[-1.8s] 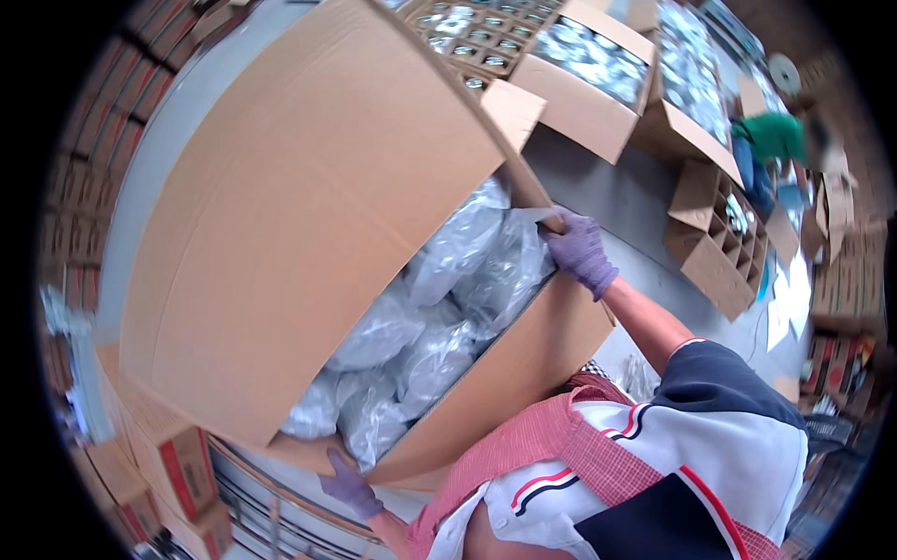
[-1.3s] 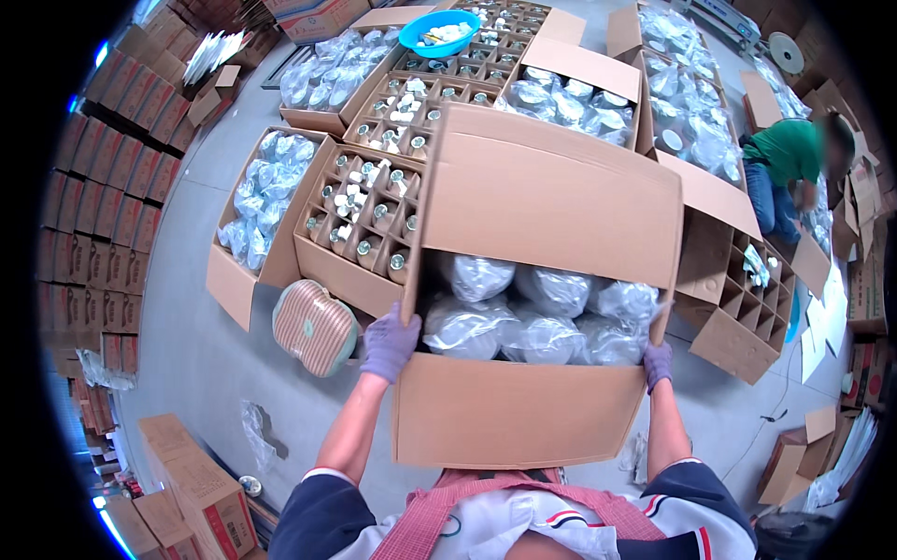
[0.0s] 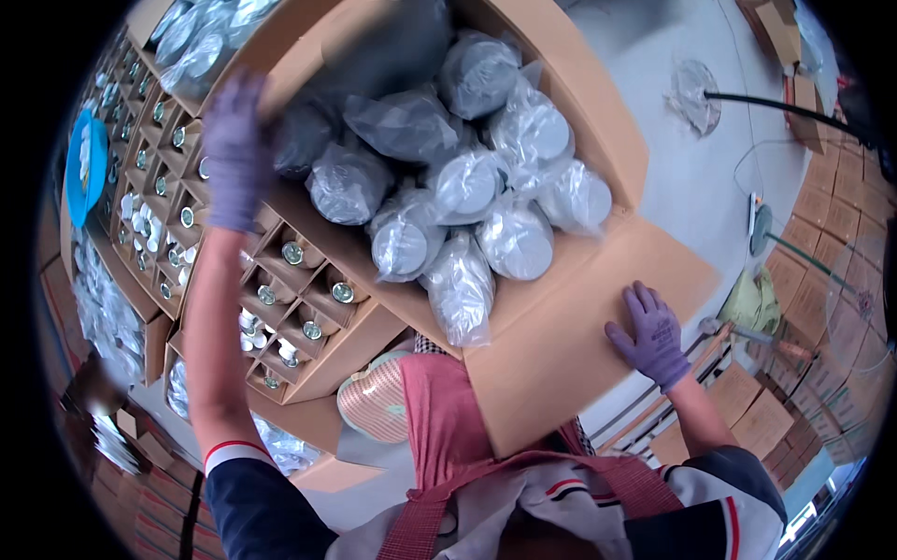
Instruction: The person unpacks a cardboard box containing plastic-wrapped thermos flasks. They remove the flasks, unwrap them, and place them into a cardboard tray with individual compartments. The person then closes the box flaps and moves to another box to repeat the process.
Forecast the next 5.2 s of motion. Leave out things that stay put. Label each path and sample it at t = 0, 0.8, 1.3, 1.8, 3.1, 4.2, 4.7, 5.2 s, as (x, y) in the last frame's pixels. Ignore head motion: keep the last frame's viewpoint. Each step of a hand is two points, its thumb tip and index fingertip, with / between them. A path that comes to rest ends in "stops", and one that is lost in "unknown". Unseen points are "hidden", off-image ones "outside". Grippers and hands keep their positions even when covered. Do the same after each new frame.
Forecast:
large cardboard box of wrapped grey flasks: (462, 189) (415, 189) (490, 230) (530, 194) (421, 131) stops
left hand: (270, 108)/(267, 70) (182, 77)/(171, 68) (320, 306)/(320, 313) (399, 386)/(386, 376) outside (212, 264)/(202, 250) (199, 306)/(180, 308) (241, 315)/(231, 306)
right hand: (612, 327)/(633, 293) (593, 275)/(582, 280) (589, 242)/(585, 251) (614, 227)/(607, 222) unknown

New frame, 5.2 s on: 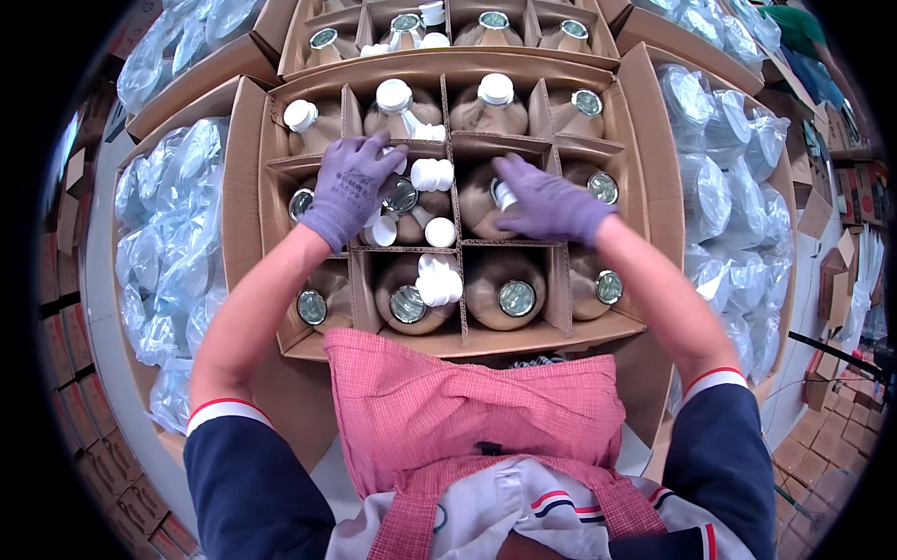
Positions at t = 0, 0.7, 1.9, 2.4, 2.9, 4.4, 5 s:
white plastic cap: hidden hidden (439, 233) (432, 219) (606, 264) hidden hidden
left hand: (390, 177)/(404, 150) (329, 200)/(319, 157) (408, 307)/(414, 282) (430, 286)/(422, 253) (337, 261)/(339, 226) (424, 131)/(425, 104) (589, 29)/(585, 11)
right hand: (502, 199)/(501, 172) (606, 174)/(609, 133) (501, 314)/(500, 282) (440, 232)/(456, 206) (606, 274)/(607, 234) (580, 238)/(583, 250) (581, 259)/(587, 265)

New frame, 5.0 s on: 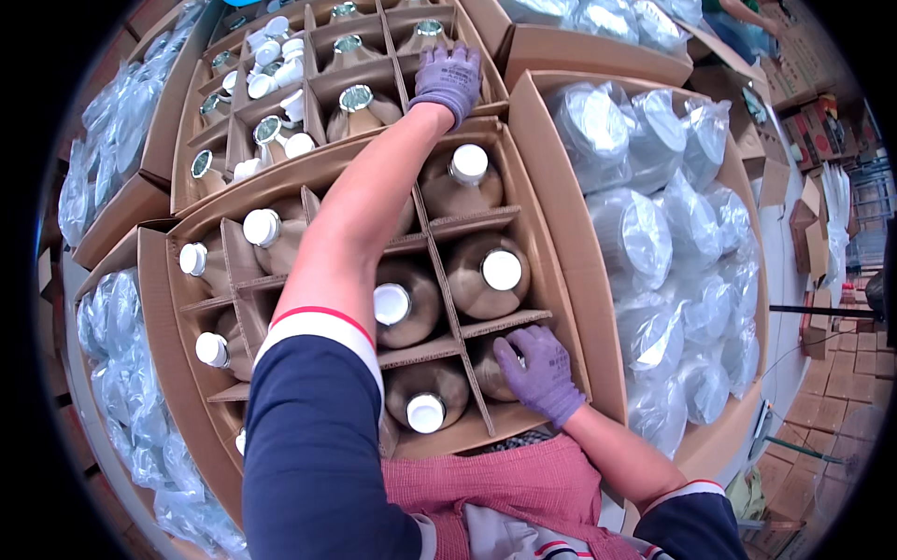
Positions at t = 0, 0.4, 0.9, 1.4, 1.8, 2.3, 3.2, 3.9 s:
light blue thermos flask: hidden hidden (255, 521) (263, 482) (199, 540) outside outside outside
clear plastic bag of blue thermos: hidden hidden (255, 521) (261, 489) (198, 544) outside hidden outside
white plastic cap: hidden hidden (538, 350) (532, 386) stops
left hand: (471, 66)/(464, 44) (439, 284)/(409, 206) (242, 507)/(232, 487) (249, 502)/(252, 495) outside outside unknown
right hand: (500, 345)/(510, 347) (506, 320)/(517, 328) (548, 310)/(557, 293) (657, 432)/(666, 407) (588, 487)/(600, 460) outside/(298, 537) outside/(448, 553) unknown

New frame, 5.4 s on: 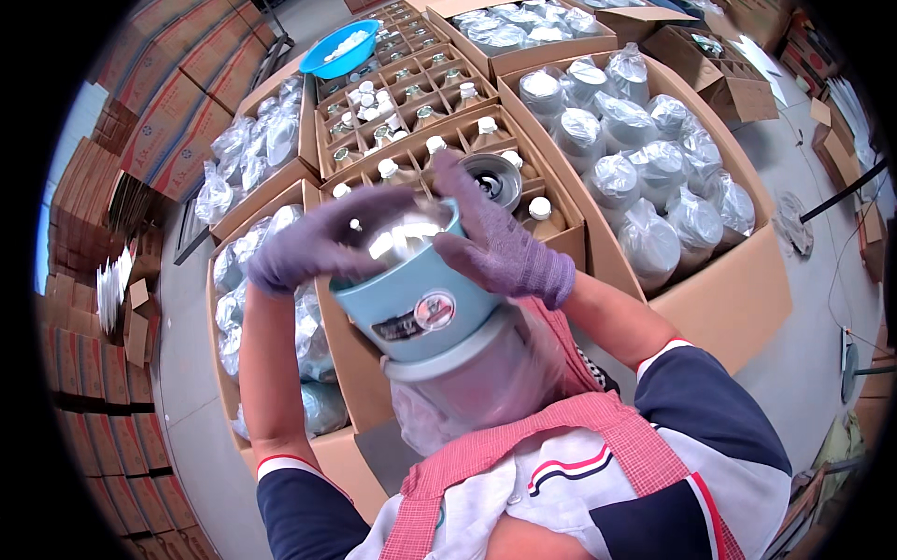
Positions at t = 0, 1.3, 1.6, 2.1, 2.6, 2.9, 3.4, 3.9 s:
light blue thermos flask: (442, 329) (431, 265) (421, 253) (442, 294) (441, 281) (466, 351) (502, 450) (479, 424)
grey screw-on base of blue thermos: (489, 182) (409, 181) (411, 206) (434, 218) (423, 192) (522, 241) (597, 357) (664, 399)
clear plastic bag of blue thermos: (469, 392) (437, 333) (391, 314) (443, 365) (433, 365) (388, 420) (420, 461) (393, 407)
left hand: (382, 257)/(403, 184) (378, 224)/(388, 161) (377, 233)/(394, 183) (407, 239)/(413, 206) (350, 204)/(375, 179) (451, 257)/(439, 227) (541, 445)/(517, 411) (577, 482)/(554, 450)
right hand: (434, 239)/(442, 155) (452, 112)/(417, 149) (458, 135)/(429, 168) (461, 151)/(442, 195) (452, 104)/(417, 156) (481, 200)/(473, 187) (619, 319)/(566, 311) (629, 380)/(578, 360)

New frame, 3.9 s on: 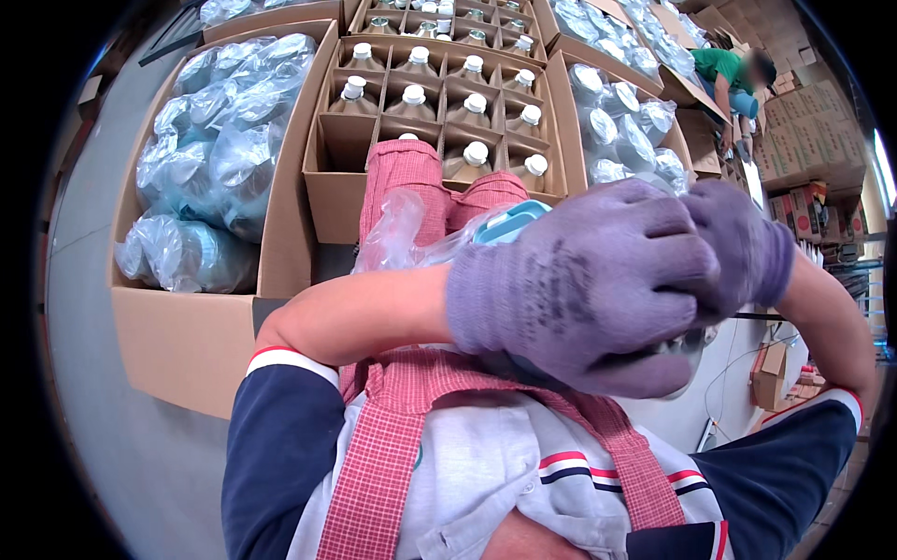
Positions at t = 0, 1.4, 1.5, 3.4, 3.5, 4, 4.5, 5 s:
light blue thermos flask: (519, 294) (555, 358) (557, 359) (543, 218) (540, 223) (518, 214) (586, 230) (689, 363)
grey thermos flask: (614, 236) (614, 236) (614, 236) (614, 236) (614, 236) (614, 236) (614, 236) (588, 261)
grey screw-on base of blue thermos: (673, 329) (620, 308) (620, 310) (621, 119) (589, 126) hidden hidden hidden
clear plastic bag of blue thermos: (406, 245) hidden hidden (531, 233) (540, 231) (553, 190) (608, 262) (686, 381)
left hand: (671, 350)/(663, 310) (630, 334)/(597, 293) (635, 332)/(600, 293) (532, 51)/(530, 1) (547, 161)/(576, 53) (482, 110)/(524, 51) (559, 63)/(554, 79) (610, 236)/(614, 240)
right hand: (665, 297)/(644, 259) (658, 310)/(642, 290) (654, 307)/(639, 292) (668, 158)/(657, 124) (636, 144)/(622, 120) (629, 124)/(610, 98) (603, 303)/(611, 276) (663, 378)/(662, 373)

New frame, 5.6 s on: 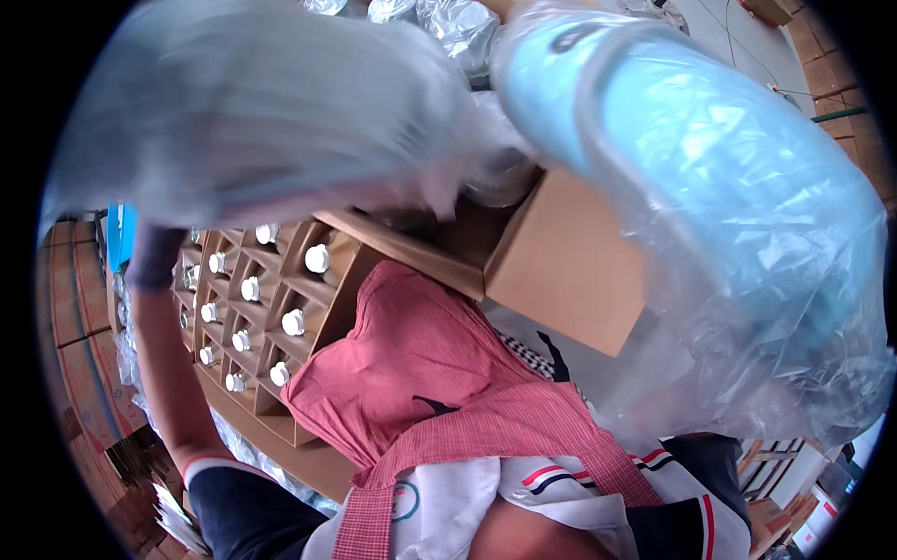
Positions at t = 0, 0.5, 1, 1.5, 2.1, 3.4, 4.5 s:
light blue thermos flask: (694, 189) (420, 200) (332, 277) stops
grey thermos flask: (259, 119) (181, 358) (233, 431) (318, 396) (302, 517) (383, 361) (221, 519)
grey screw-on base of grey thermos: hidden hidden hidden (235, 303) (228, 432) (256, 230) (230, 268)
silvered glass flask liner: hidden hidden hidden hidden hidden (307, 373) (236, 409)
clear plastic bag of blue thermos: (715, 245) (431, 206) (342, 270) stops
left hand: (193, 202)/(196, 184) (185, 407)/(179, 392) (251, 472)/(244, 456) (280, 439)/(261, 421) (221, 468)/(199, 447) (300, 365)/(284, 361) (239, 440)/(214, 392)
right hand: (582, 268)/(573, 226) (514, 155)/(494, 146) (429, 95)/(413, 86) (174, 262)/(196, 251) (181, 376)/(207, 385) (251, 197)/(254, 211) (213, 267)/(208, 247)

